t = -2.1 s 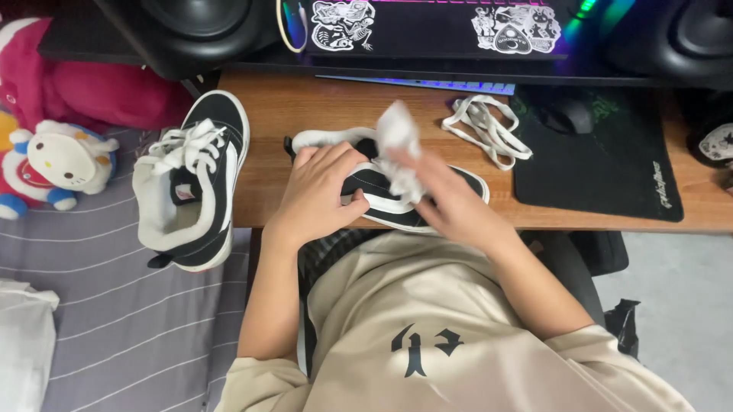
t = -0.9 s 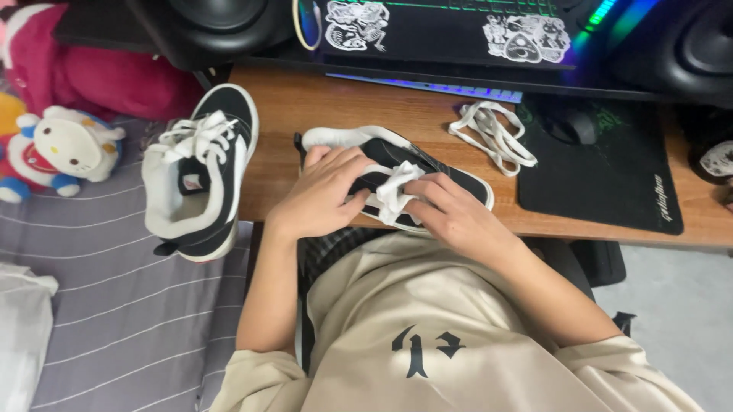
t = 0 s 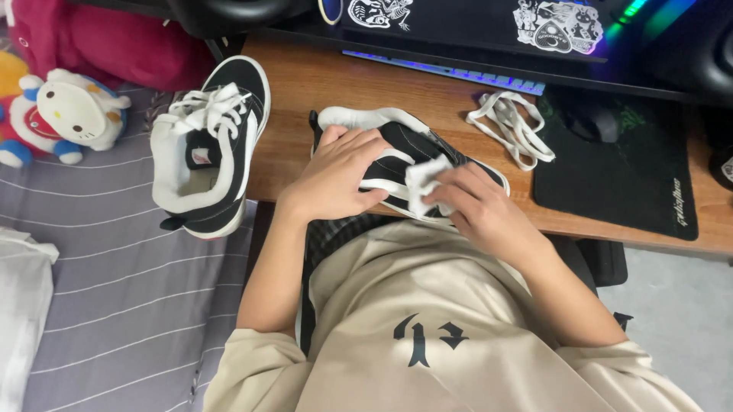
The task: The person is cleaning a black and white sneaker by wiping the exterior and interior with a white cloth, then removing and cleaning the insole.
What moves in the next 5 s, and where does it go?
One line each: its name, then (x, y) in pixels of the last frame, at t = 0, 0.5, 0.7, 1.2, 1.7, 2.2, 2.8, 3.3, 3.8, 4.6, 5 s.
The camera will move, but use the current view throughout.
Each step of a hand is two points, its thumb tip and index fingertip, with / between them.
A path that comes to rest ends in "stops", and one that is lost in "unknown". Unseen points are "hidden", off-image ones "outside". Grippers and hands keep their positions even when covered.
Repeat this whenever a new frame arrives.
white cloth: (425, 185) (384, 154) (433, 180) (383, 147) (426, 174) (468, 99) (450, 136) (393, 98) (439, 132) (457, 144) (384, 87)
left hand: (384, 193)/(382, 164) (387, 189)/(375, 165) (384, 192)/(377, 166) (387, 193)/(385, 159) (384, 191)/(377, 166) (404, 176)/(394, 126) (415, 168)/(389, 128) (416, 169)/(380, 126) (418, 167)/(384, 113) stops
right hand: (456, 200)/(429, 199) (414, 169)/(389, 171) (461, 192)/(435, 192) (398, 157)/(373, 161) (453, 195)/(426, 187) (472, 117)/(476, 95) (456, 149)/(456, 132) (403, 103)/(396, 95) (442, 137)/(449, 132) (463, 148)/(458, 142) (388, 85)/(390, 89)

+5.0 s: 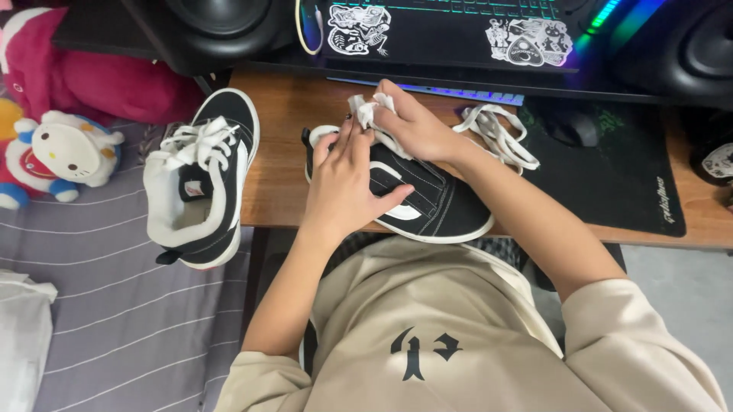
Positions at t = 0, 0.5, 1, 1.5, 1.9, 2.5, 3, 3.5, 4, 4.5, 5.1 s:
white cloth: (370, 112) (438, 163) (364, 114) (439, 164) (373, 114) (442, 166) (376, 111) (448, 170) (371, 107) (450, 177) (375, 123)
right hand: (373, 111)/(375, 114) (445, 167)/(446, 161) (372, 118)/(374, 114) (447, 175)/(449, 166) (372, 106)/(387, 112) (453, 178)/(454, 170) (382, 106)/(383, 110) (456, 176)/(458, 169) (375, 103)/(370, 105) (458, 187)/(462, 179) (381, 124)/(388, 123)

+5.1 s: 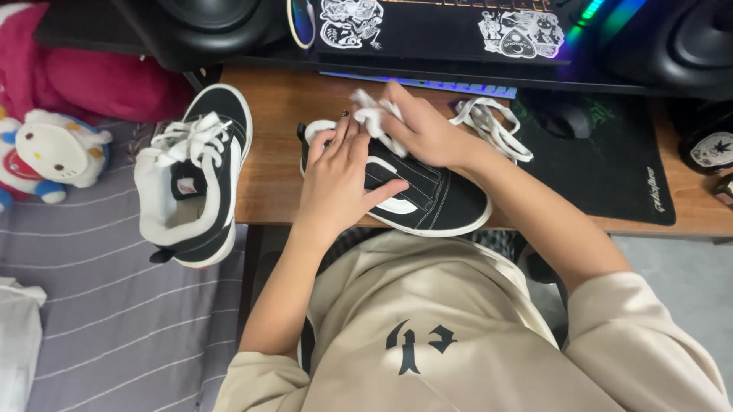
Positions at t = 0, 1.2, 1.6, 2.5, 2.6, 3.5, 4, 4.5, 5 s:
unlaced black and white sneaker: (395, 180) (388, 176) (393, 177) (392, 177) (393, 178) (399, 177) (378, 178) stops
white cloth: (374, 117) (403, 187) (368, 153) (446, 199) (416, 174) (472, 215) (432, 170) (431, 167) (437, 156)
left hand: (408, 186)/(367, 129) (387, 226)/(368, 126) (393, 226)/(369, 130) (392, 225)/(369, 131) (391, 224)/(370, 131) (381, 213)/(387, 175) (390, 172)/(361, 137) (378, 188)/(374, 131) (374, 178)/(387, 130)
right hand: (380, 118)/(387, 117) (407, 212)/(412, 202) (367, 180)/(372, 175) (455, 223)/(451, 209) (430, 204)/(430, 192) (478, 232)/(479, 226) (435, 182)/(440, 184) (437, 184)/(437, 173) (445, 153)/(449, 151)

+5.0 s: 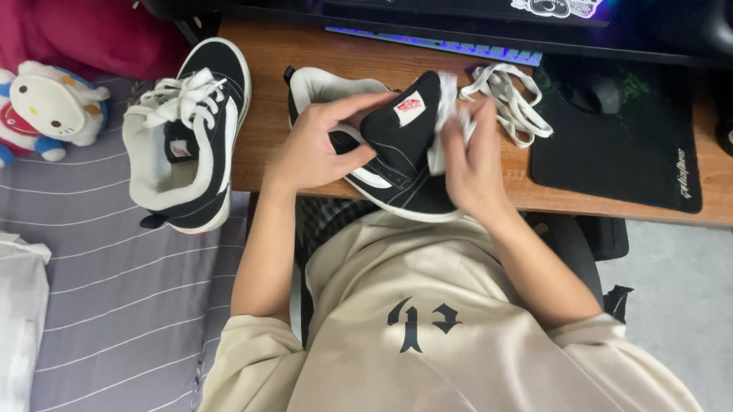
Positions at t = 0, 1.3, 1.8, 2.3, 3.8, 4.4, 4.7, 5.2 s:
unlaced black and white sneaker: (378, 149) (385, 148) (389, 137) (387, 142) (384, 160) (389, 159) (388, 160) (380, 147)
white cloth: (448, 124) (472, 85) (385, 157) (434, 168) (513, 172) hidden hidden hidden
left hand: (376, 145)/(393, 91) (381, 148)/(400, 102) (391, 148)/(395, 127) (389, 142)/(399, 127) (459, 171)/(411, 123) (457, 164)/(433, 112) (458, 159)/(458, 113) (448, 137)/(444, 96)
right hand: (456, 121)/(461, 118) (483, 80)/(491, 87) (395, 179)/(396, 179) (436, 170)/(439, 159) (526, 167)/(523, 139) (470, 131)/(474, 105) (466, 138)/(467, 116) (458, 120)/(449, 87)

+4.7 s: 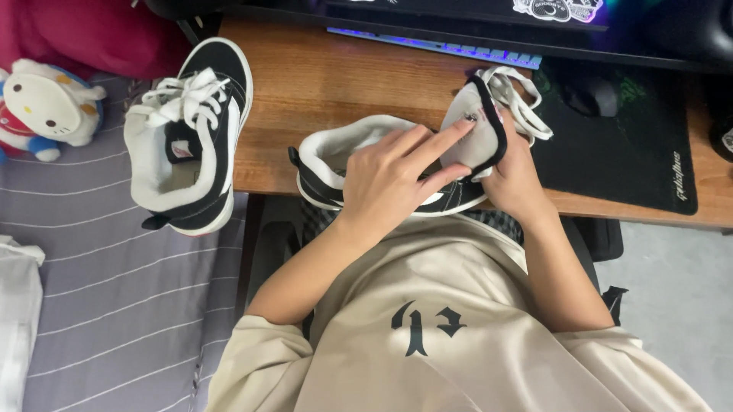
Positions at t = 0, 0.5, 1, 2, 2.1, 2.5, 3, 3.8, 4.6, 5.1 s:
unlaced black and white sneaker: (395, 166) (386, 154) (386, 164) (419, 164) (422, 160) (419, 171) (413, 166) (410, 168) (407, 170) (404, 171)
white cloth: hidden hidden hidden (482, 82) (444, 96) (421, 97) (391, 98) (380, 83) (374, 66) (385, 110)
left hand: (466, 166)/(468, 121) (455, 144)/(452, 103) (406, 124)/(425, 90) (417, 76)/(406, 62) (398, 73)/(415, 54) (375, 69)/(405, 53) (356, 113)/(364, 68) (349, 110)/(361, 67) (320, 93)/(348, 58) (303, 89)/(348, 60)
right hand: (472, 144)/(473, 124) (464, 127)/(455, 94) (443, 117)/(437, 86) (493, 83)/(493, 73) (464, 123)/(473, 81) (406, 144)/(402, 153) (388, 102)/(377, 93) (379, 73)/(377, 74) (379, 77)/(388, 71) (393, 120)/(401, 121)

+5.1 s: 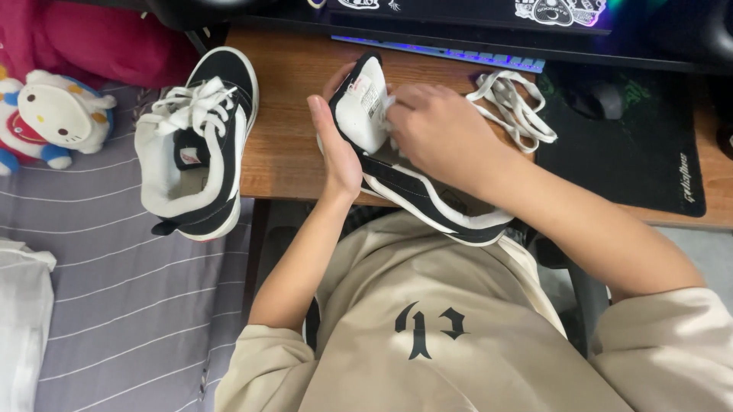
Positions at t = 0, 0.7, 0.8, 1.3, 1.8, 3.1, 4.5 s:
white cloth: (391, 118) (398, 65) (372, 106) (362, 115) (368, 124) (372, 116) (377, 92)
left hand: (311, 98)/(354, 69) (321, 107)/(364, 80) (317, 104)/(363, 77) (338, 105)/(380, 64) (315, 88)/(370, 60) (326, 97)/(382, 64) (338, 103)/(368, 66)
right hand: (399, 127)/(407, 128) (417, 78)/(403, 60) (378, 129)/(367, 117) (362, 139)/(362, 114) (372, 151)/(365, 134) (371, 138)/(375, 121) (387, 96)/(387, 80)

